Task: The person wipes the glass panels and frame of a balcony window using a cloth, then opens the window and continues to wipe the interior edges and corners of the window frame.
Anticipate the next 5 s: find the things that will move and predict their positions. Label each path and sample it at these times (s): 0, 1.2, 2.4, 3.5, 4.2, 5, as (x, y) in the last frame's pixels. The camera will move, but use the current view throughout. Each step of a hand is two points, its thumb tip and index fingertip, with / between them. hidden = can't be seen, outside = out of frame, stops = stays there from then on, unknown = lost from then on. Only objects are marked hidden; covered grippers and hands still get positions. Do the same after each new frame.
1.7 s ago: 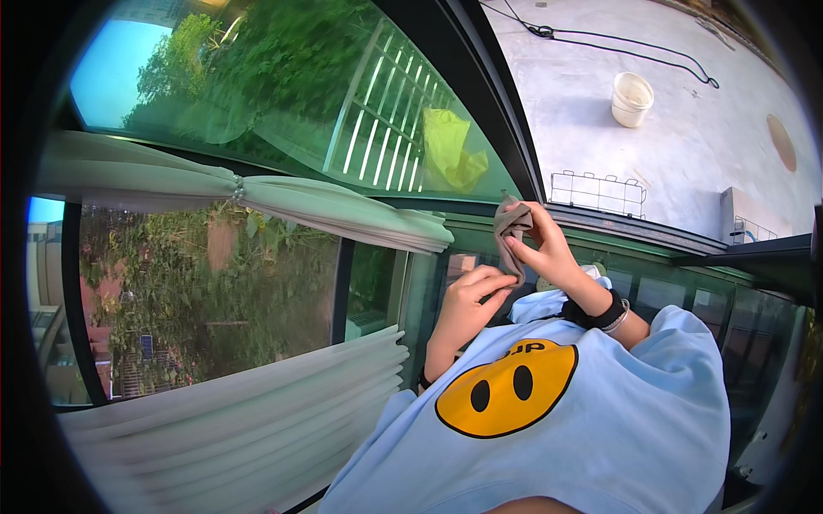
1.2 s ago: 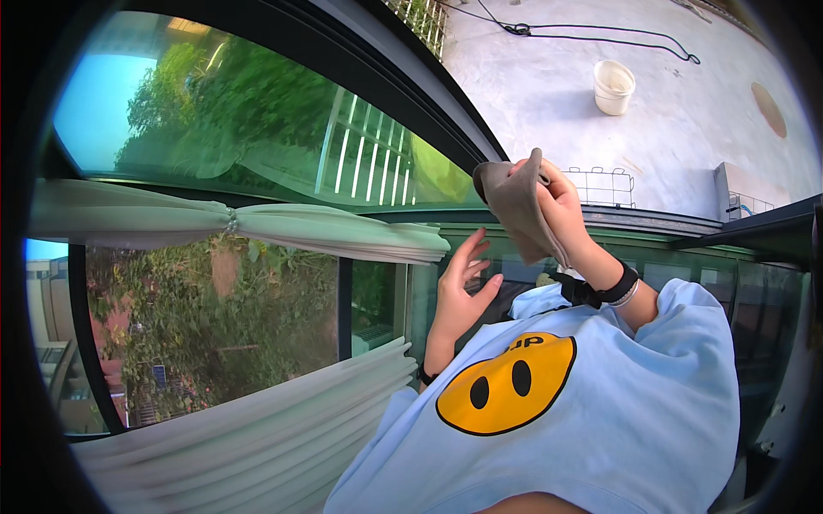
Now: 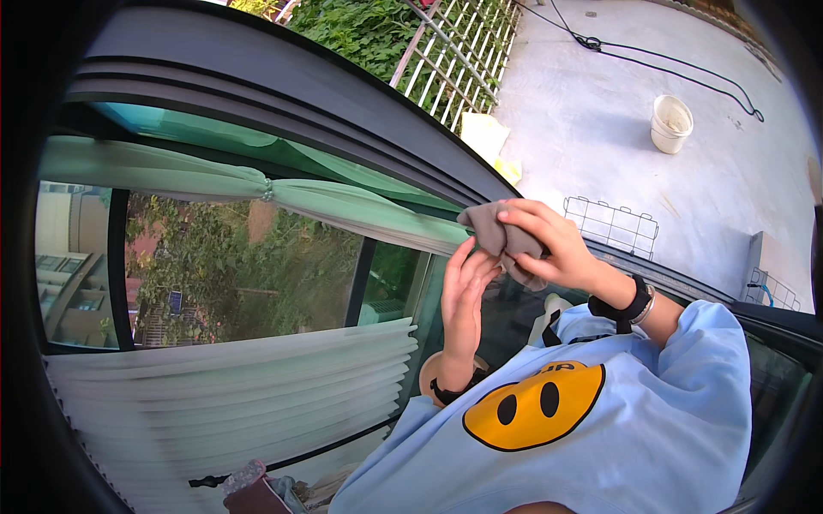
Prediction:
grey-brown cleaning cloth: (502, 238) (369, 117) (401, 147) (445, 151) (518, 216) (540, 238)
left hand: (469, 277)/(466, 238) (483, 278)/(491, 269) (482, 290)/(491, 282) (488, 296)/(495, 289) (494, 302)/(502, 299) (524, 307)/(532, 306)
right hand: (519, 254)/(504, 214) (395, 192)/(365, 147) (417, 187)/(393, 145) (450, 209)/(441, 160) (517, 249)/(515, 218) (533, 258)/(541, 230)

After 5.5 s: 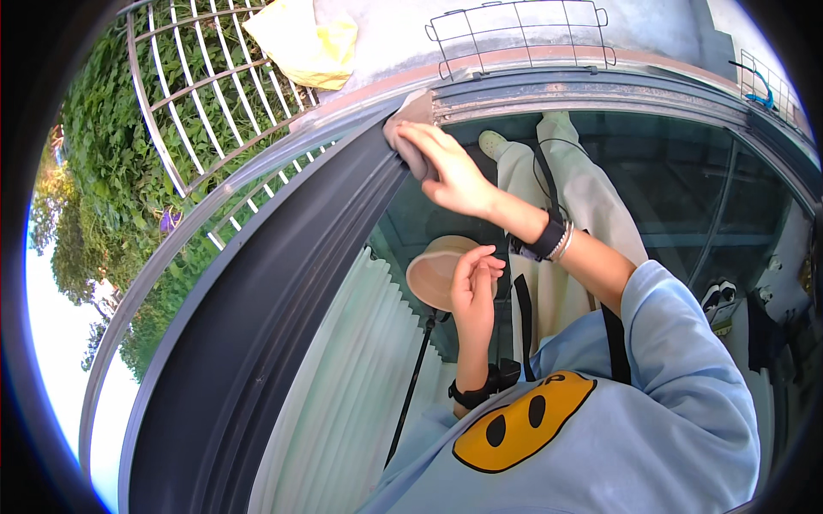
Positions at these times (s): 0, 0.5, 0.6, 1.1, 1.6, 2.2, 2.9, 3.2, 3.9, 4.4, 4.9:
grey-brown cleaning cloth: (409, 139) (465, 161) (469, 154) (455, 136) (457, 131) (413, 181) (452, 120) (435, 122) (400, 171) (430, 126) (436, 132)
left hand: (483, 260)/(492, 248) (427, 177)/(417, 164) (437, 159)/(437, 148) (442, 141)/(448, 136) (460, 141)/(467, 143) (417, 243)/(407, 231) (468, 222)/(462, 206) (474, 221)/(465, 200) (480, 219)/(479, 206) (478, 228)/(478, 211) (472, 245)/(472, 231)
right hand: (433, 177)/(404, 131) (485, 141)/(464, 131) (480, 129)/(464, 124) (437, 118)/(445, 91) (433, 120)/(434, 98) (403, 186)/(388, 139) (439, 121)/(438, 103) (439, 134)/(425, 115) (426, 182)/(396, 155) (436, 131)/(428, 116) (432, 126)/(430, 123)

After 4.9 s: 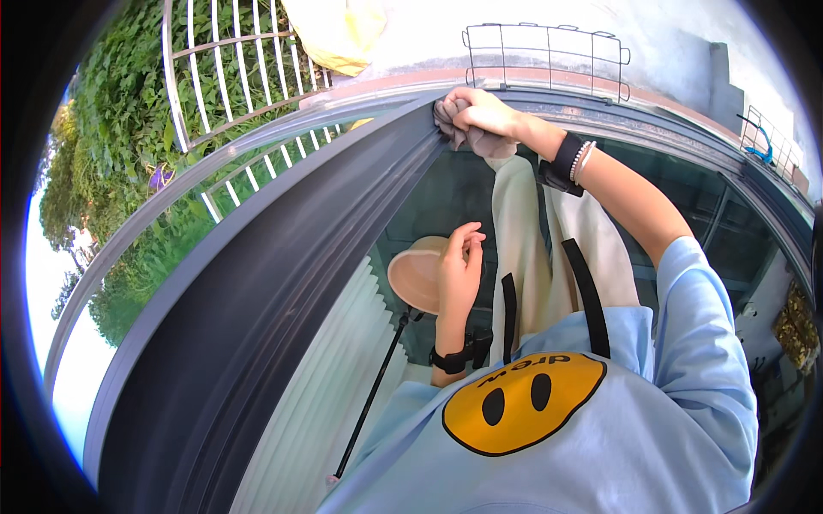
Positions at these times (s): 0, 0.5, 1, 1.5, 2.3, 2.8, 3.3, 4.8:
grey-brown cleaning cloth: (463, 128) (367, 226) (291, 346) (451, 150) (256, 342) hidden hidden (393, 166)
right hand: (460, 123)/(459, 120) (376, 241)/(346, 213) (306, 366)/(232, 275) (434, 120)/(434, 99) (286, 377)/(193, 273) unknown

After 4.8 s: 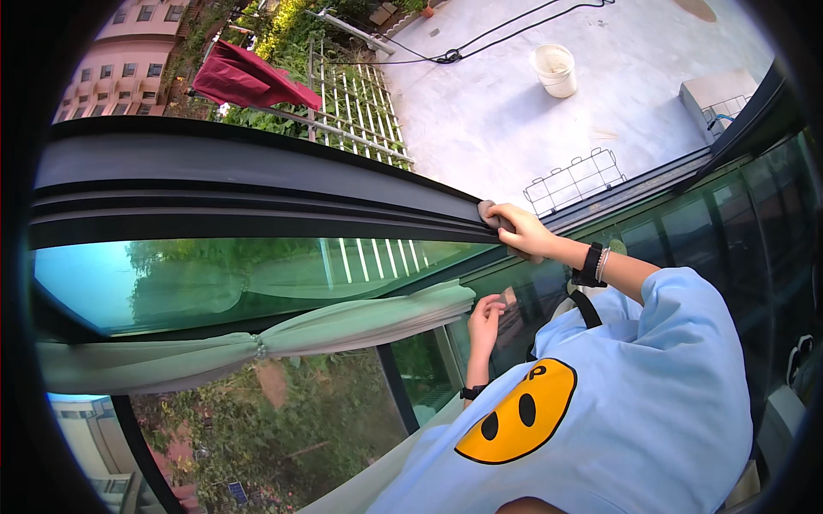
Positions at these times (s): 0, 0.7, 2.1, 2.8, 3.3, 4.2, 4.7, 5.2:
grey-brown cleaning cloth: (495, 221) (455, 221) (500, 248) (519, 248) (526, 255) (506, 268) (507, 261) (514, 265)
left hand: (493, 303)/(497, 296) (492, 299)/(496, 290) (532, 270)/(520, 259) (527, 278)/(521, 275) (541, 268)/(539, 267) (549, 291)/(545, 282) (551, 287)/(546, 278) (539, 278)/(531, 272)
right hand: (501, 232)/(489, 214) (462, 230)/(424, 203) (516, 253)/(491, 241) (527, 254)/(506, 243) (529, 252)/(520, 234) (514, 251)/(495, 238) (520, 250)/(502, 239) (511, 264)/(504, 243)

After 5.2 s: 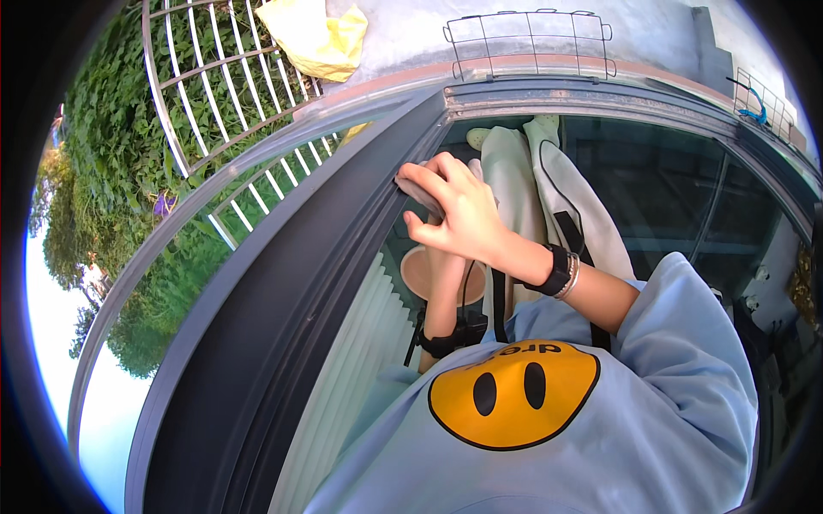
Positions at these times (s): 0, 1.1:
grey-brown cleaning cloth: (419, 195) (405, 255)
left hand: (457, 206)/(444, 187) (420, 239)/(444, 210)
right hand: (414, 217)/(405, 178) (418, 268)/(385, 238)

